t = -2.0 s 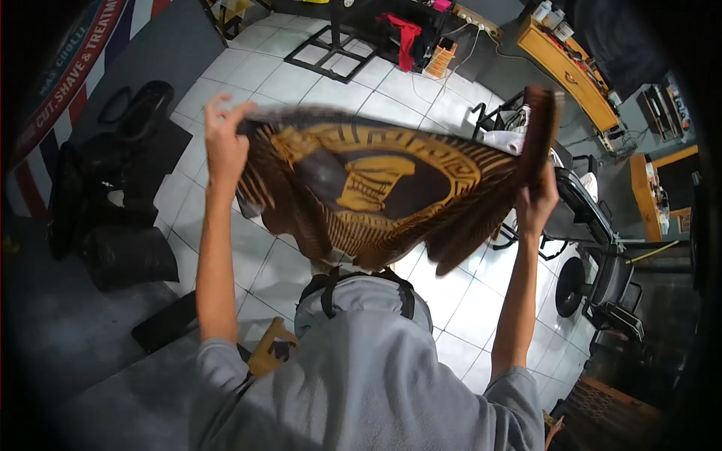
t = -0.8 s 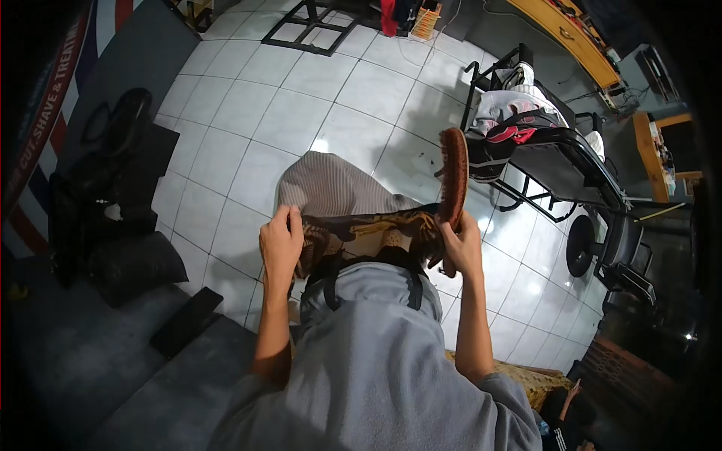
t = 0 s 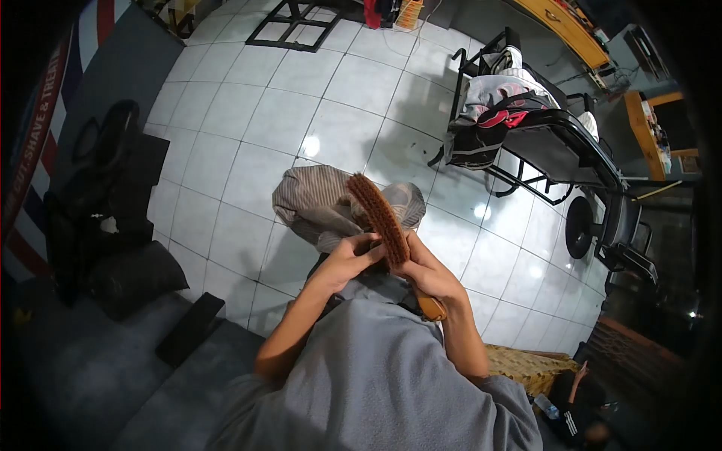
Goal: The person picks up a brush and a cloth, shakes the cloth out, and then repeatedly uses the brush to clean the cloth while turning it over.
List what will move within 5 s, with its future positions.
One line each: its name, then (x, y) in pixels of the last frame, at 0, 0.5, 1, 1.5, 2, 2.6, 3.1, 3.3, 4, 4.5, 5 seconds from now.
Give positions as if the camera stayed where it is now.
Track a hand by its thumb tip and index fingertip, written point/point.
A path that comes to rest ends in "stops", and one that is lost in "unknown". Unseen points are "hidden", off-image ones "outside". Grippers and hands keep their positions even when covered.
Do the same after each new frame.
striped barber cape with gold emblem: (329, 205) (342, 213) (342, 215) (359, 215) (370, 204) (376, 197) (372, 213) (385, 199) (376, 193) (363, 220) (406, 202)
wooden hand brush: (387, 231) (426, 201) (382, 218) (445, 181) (479, 155) (474, 166) (415, 190) (478, 125) (434, 161) (454, 156) (483, 149)
left hand: (383, 244)/(388, 242) (394, 278)/(403, 265) (387, 290)/(403, 283) (322, 239)/(338, 214) (349, 252)/(363, 236) (392, 235)/(390, 219) (350, 180)/(362, 180) (380, 165)/(402, 165) (340, 146)/(365, 127) (320, 157)/(333, 139) (394, 162)/(386, 139)
right hand: (394, 263)/(389, 244) (411, 238)/(426, 204) (401, 247)/(408, 220) (431, 197)/(437, 193) (440, 187)/(453, 177) (435, 192)/(448, 185) (420, 213)/(414, 197) (476, 190)/(450, 149) (437, 196)/(428, 203) (394, 235)/(402, 239) (462, 202)/(435, 212)

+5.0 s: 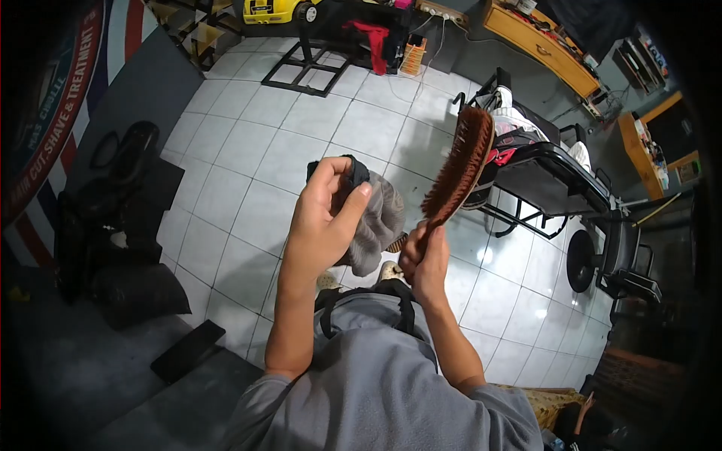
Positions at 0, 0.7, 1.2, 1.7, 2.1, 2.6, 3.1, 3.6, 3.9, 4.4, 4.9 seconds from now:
striped barber cape with gold emblem: (378, 220) (353, 213) (330, 178) (330, 212) (308, 220) (336, 217) (316, 220) (364, 227) (343, 214) (390, 227) (367, 238)
wooden hand brush: (455, 180) (430, 198) (364, 237) (419, 176) (364, 245) (404, 181) (381, 262) (419, 178) (420, 178) (423, 179) (401, 171)
left hand: (368, 188)/(363, 171) (308, 163)/(304, 155) (276, 150)/(261, 140) (288, 171)/(292, 158) (250, 167)/(267, 159) (311, 173)/(322, 160) (270, 163)/(285, 134) (357, 171)/(372, 168) (304, 158)/(320, 143) (378, 175)/(396, 170) (329, 164)/(341, 168)
right hand: (437, 227)/(414, 238) (430, 235)/(422, 245) (377, 257)/(382, 260) (428, 221)/(411, 238) (383, 264)/(391, 272) (419, 222)/(405, 239) (396, 273)/(403, 283) (420, 220)/(404, 251) (378, 266)/(380, 266) (431, 216)/(412, 246) (405, 277)/(416, 282)

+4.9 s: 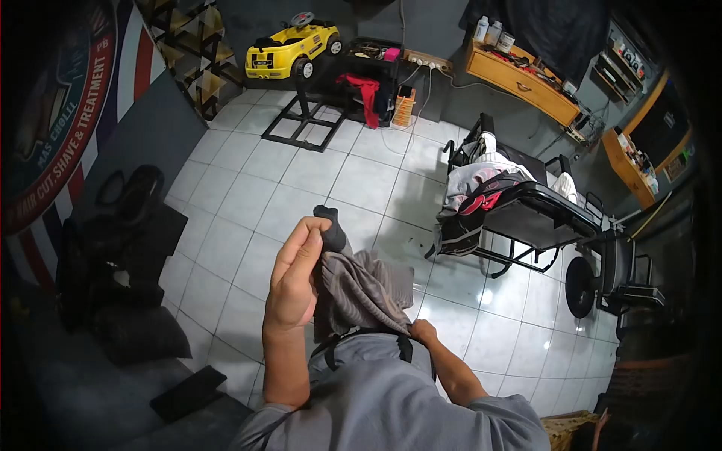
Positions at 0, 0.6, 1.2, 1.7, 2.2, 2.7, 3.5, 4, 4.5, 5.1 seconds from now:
striped barber cape with gold emblem: (359, 288) (372, 287) (355, 298) (344, 282) (357, 299) (342, 280) (331, 258) (323, 215) (322, 244) (311, 242)
wooden hand brush: (391, 228) (364, 222) (389, 256) (386, 243) (380, 226) (417, 227) (363, 246) (399, 192) (374, 218) (351, 242)
left hand: (327, 231)/(337, 233) (372, 252)/(363, 245) (350, 269)/(359, 255) (337, 253)/(338, 238) (362, 283)/(371, 270) (295, 255)/(300, 242) (315, 212)/(312, 203) (306, 145)/(301, 124) (268, 152)/(259, 139) (253, 180)/(256, 172)
right hand: (402, 323)/(413, 328) (399, 274)/(384, 291) (409, 276)/(405, 291) (379, 313)/(392, 320) (367, 287)/(375, 263) (397, 284)/(397, 278) (379, 281)/(377, 302) (410, 250)/(398, 278) (365, 323)/(367, 317) (372, 292)/(365, 311)

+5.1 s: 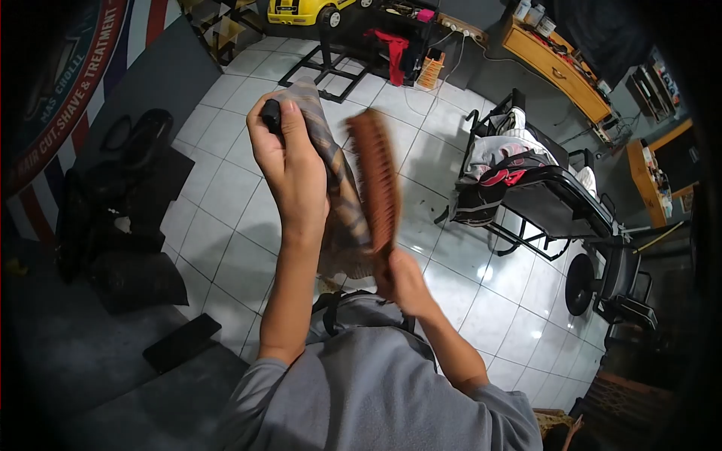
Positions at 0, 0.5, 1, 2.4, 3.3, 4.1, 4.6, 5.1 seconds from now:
striped barber cape with gold emblem: (338, 186) (311, 183) (366, 196) (391, 241) (395, 252) (376, 232) (358, 228) (394, 227)
wooden hand brush: (377, 194) (393, 258) hidden (433, 201) (446, 204) (424, 200) (430, 200) (438, 199)
left hand: (277, 107)/(281, 100) (251, 107)/(264, 106) (349, 140)/(349, 114) (387, 193)/(393, 192) (398, 229)/(414, 224) (359, 186)/(368, 183) (336, 164)/(349, 153) (387, 179)/(403, 170)
right hand: (393, 252)/(383, 272) (409, 268)/(416, 275) (363, 252)/(361, 241) (441, 232)/(424, 242) (451, 239)/(433, 248) (432, 230)/(417, 240) (391, 277)/(394, 281) (433, 241)/(416, 252)

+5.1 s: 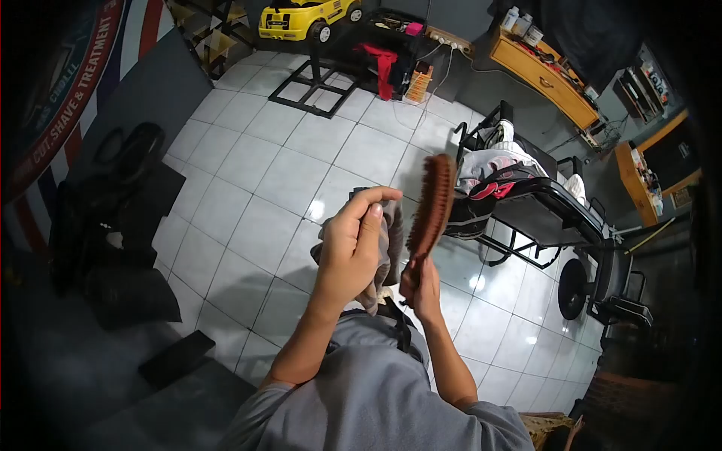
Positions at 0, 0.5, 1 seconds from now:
striped barber cape with gold emblem: (387, 254) (360, 261) (376, 221)
wooden hand brush: (429, 220) (418, 216) (407, 211)
left hand: (379, 208)/(394, 197) (347, 200)/(368, 192) (370, 199)/(364, 165)
right hand: (425, 261)/(408, 272) (383, 295)/(387, 298) (404, 261)/(393, 262)

